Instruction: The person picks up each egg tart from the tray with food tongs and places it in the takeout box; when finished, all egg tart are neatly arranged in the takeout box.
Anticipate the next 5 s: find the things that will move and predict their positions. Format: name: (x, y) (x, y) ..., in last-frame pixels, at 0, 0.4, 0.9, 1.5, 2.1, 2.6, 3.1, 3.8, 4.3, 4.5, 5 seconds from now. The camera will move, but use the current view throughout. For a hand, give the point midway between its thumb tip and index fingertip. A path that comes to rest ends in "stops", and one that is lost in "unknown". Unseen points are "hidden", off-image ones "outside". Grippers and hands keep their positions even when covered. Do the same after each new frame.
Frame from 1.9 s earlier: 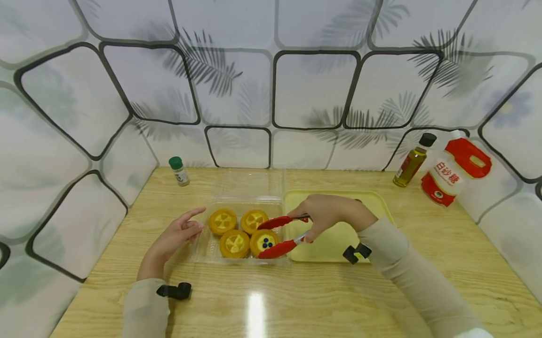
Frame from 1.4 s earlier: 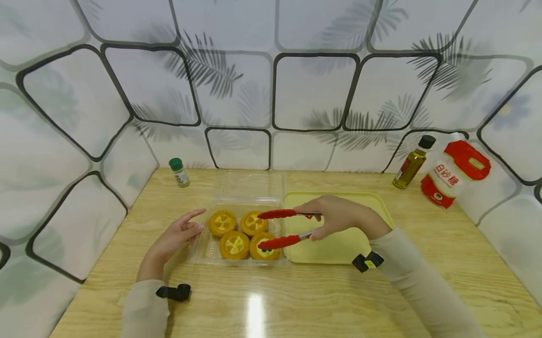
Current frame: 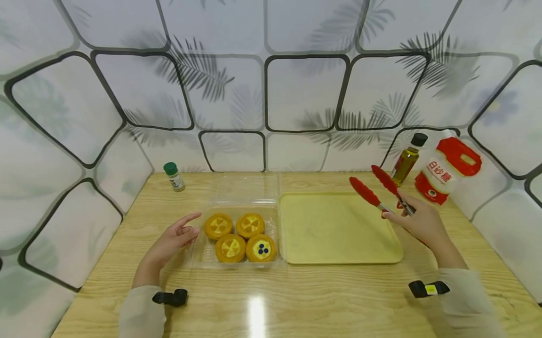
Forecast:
red and steel food tongs: (394, 204) (419, 214) (421, 222) (417, 220) (417, 219) (419, 222) (416, 229) stops
left hand: (200, 221) (200, 221) (199, 221) (200, 221) (200, 221) (199, 221) (199, 221) (199, 221) (195, 211) (196, 203) (204, 203)
right hand: (390, 201) (416, 209) (419, 216) (418, 214) (415, 217) (416, 216) (408, 198) (320, 186) (289, 190) (283, 191) (280, 191)

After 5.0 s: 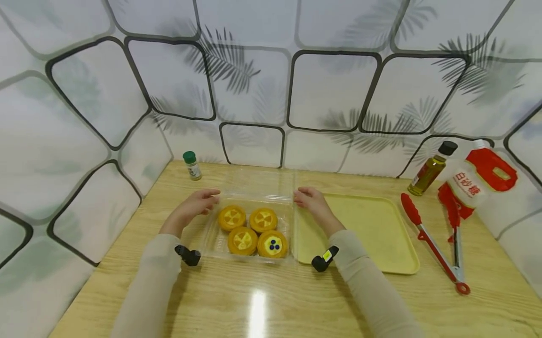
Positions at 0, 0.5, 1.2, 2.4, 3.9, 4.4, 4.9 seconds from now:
clear plastic takeout box with egg tarts: (252, 230) (251, 230) (251, 230) (249, 231) (249, 233) (251, 231) (252, 215)
left hand: (220, 195) (221, 196) (221, 195) (203, 204) (202, 240) (204, 235) (207, 218)
right hand: (296, 190) (294, 190) (296, 191) (297, 204) (296, 247) (295, 244) (294, 226)

